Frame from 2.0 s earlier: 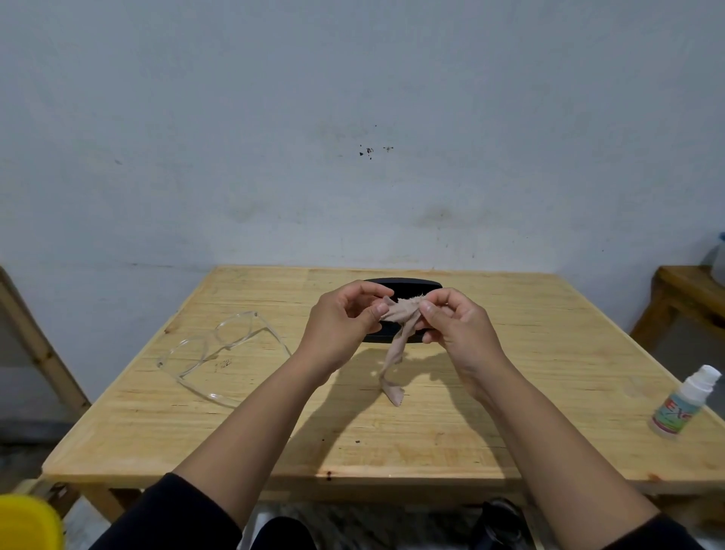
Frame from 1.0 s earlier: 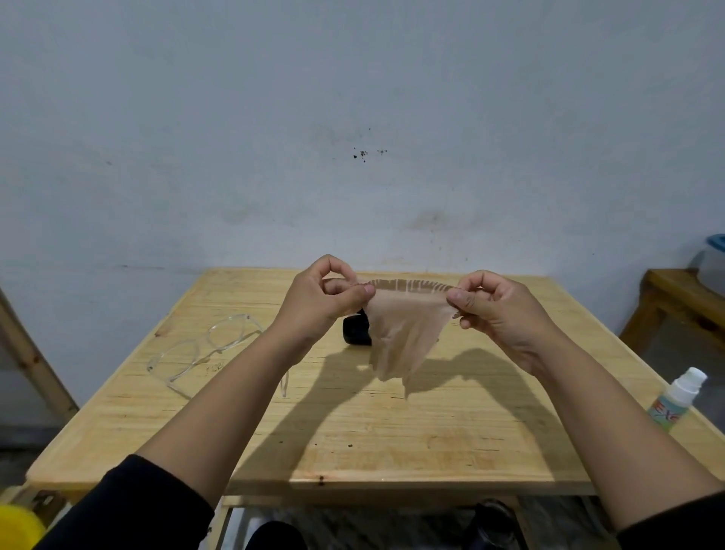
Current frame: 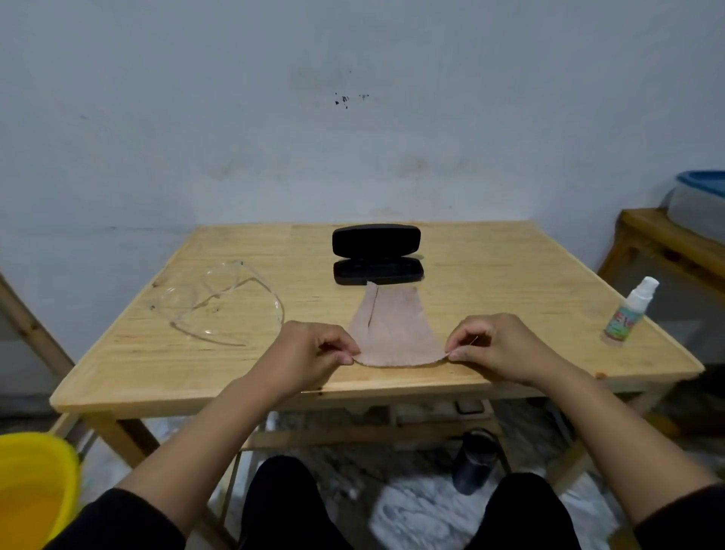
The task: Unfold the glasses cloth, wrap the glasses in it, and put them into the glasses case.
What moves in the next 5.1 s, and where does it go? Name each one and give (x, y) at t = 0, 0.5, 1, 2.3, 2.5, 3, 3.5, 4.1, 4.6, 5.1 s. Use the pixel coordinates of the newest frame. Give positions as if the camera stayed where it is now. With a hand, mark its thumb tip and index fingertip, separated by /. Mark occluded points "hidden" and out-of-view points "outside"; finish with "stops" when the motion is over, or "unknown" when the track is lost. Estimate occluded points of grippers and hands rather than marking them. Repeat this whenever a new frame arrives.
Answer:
beige glasses cloth: (394, 329) (394, 337) (387, 334) (387, 342) (387, 342) (387, 342) (387, 342) (387, 342) (386, 336) (383, 311)
clear-framed glasses: (206, 298) (206, 298) (206, 298) (240, 297) (272, 298) (380, 307) stops
left hand: (354, 361)/(360, 351) (368, 307)/(374, 295) (356, 307)/(352, 295) (171, 282)/(180, 275) (204, 261)/(209, 258) (327, 268)/(335, 265) (336, 282)/(343, 278) (341, 353)/(345, 333) (347, 345)/(352, 342) (349, 293)/(349, 298)
right hand: (446, 358)/(444, 352) (426, 306)/(420, 288) (416, 300)/(408, 290) (273, 252)/(266, 250) (307, 236)/(300, 234) (433, 259)/(424, 253) (437, 276)/(431, 267) (441, 355)/(432, 337) (426, 346)/(422, 344) (423, 299)/(422, 295)

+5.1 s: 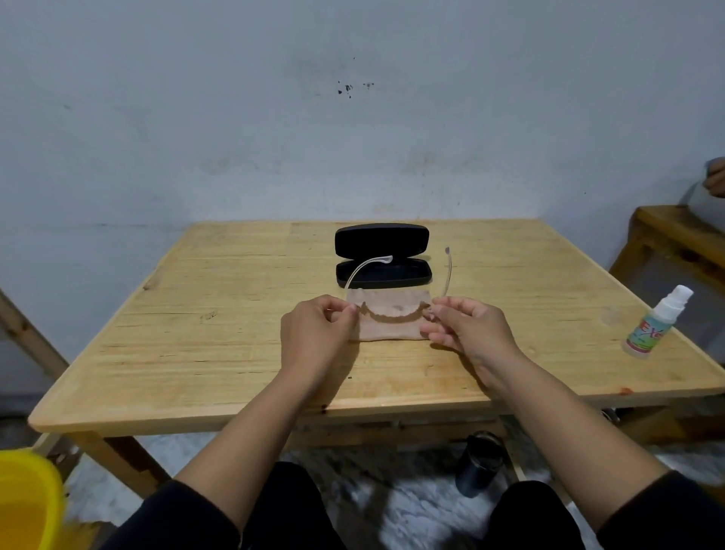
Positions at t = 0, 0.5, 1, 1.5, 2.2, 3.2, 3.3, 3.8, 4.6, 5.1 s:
beige glasses cloth: (390, 318) (390, 315) (391, 318) (391, 308) (390, 321) (391, 327) (391, 327) (388, 258) (386, 270) (384, 269)
clear-framed glasses: (391, 308) (391, 308) (391, 308) (391, 308) (389, 313) (390, 313) (390, 311) (390, 245) (386, 258) (384, 258)
left hand: (355, 300)/(354, 305) (320, 285)/(323, 285) (353, 289)/(348, 291) (342, 283)/(347, 287) (343, 291)/(348, 291) (363, 312)/(369, 300) (362, 307)/(368, 299) (365, 242)/(365, 235) (355, 256)/(351, 247) (360, 282)/(331, 250)
right hand: (434, 306)/(432, 301) (466, 303)/(459, 294) (422, 296)/(425, 288) (433, 290)/(432, 286) (449, 296)/(448, 289) (419, 318)/(417, 306) (418, 315)/(416, 306) (417, 246)/(415, 240) (415, 254)/(414, 252) (417, 222)/(416, 232)

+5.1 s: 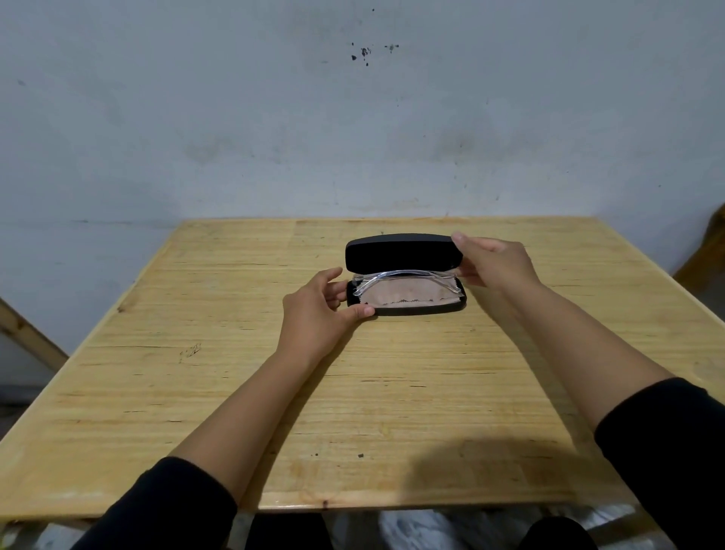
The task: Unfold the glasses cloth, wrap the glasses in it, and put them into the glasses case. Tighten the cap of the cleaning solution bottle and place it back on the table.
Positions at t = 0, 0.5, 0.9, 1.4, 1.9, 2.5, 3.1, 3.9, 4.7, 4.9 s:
black glasses case: (404, 272) (407, 283) (407, 289) (398, 218) (395, 217) stops
clear plastic bottle cap: (714, 372) (714, 372) (714, 372) hidden hidden hidden hidden hidden outside outside
left hand: (377, 310)/(341, 265) (368, 310)/(343, 257) (369, 309)/(352, 269) (360, 231)/(350, 206) (361, 224)/(352, 202) (370, 212)/(356, 195) (479, 185)/(459, 151) (692, 382)/(667, 326) (724, 369)/(719, 327) outside
right hand: (450, 232)/(447, 243) (461, 270)/(459, 257) (450, 301)/(458, 269) (435, 227)/(443, 205) (428, 223)/(436, 203) (430, 225)/(443, 194) (535, 203)/(556, 165) outside outside outside

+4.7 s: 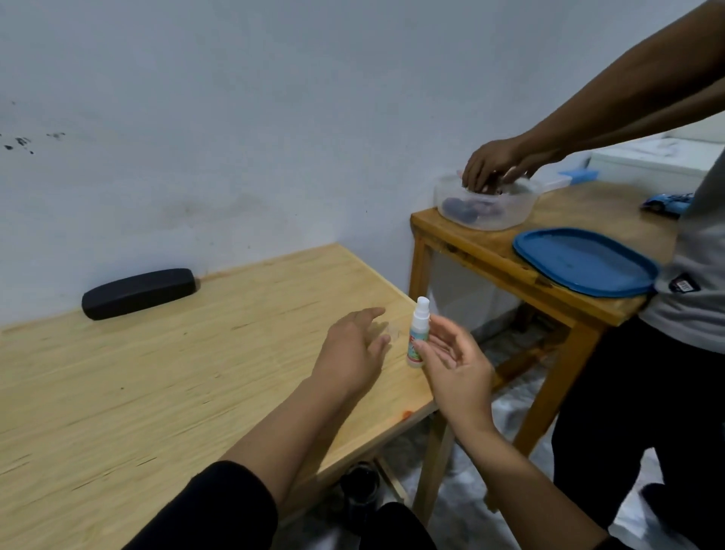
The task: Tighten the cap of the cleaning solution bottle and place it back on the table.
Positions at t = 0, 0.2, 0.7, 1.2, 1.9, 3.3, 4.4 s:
small cleaning spray bottle: (419, 332) (421, 331) (417, 330) (418, 331) (416, 331) (272, 279) (202, 254)
clear plastic bottle cap: (389, 333) (393, 330) (409, 288) (419, 289) (418, 304) (270, 252) (195, 233)
left hand: (388, 332)/(383, 304) (397, 332)/(397, 316) (405, 294)/(416, 270) (414, 294)/(429, 273) (410, 335)/(418, 301) (208, 312)/(194, 296) (180, 319)/(166, 306)
right hand: (413, 345)/(428, 315) (416, 343)/(430, 313) (412, 345)/(425, 315) (413, 342)/(424, 313) (419, 336)/(420, 290) (273, 284)/(267, 244) (203, 255)/(195, 229)

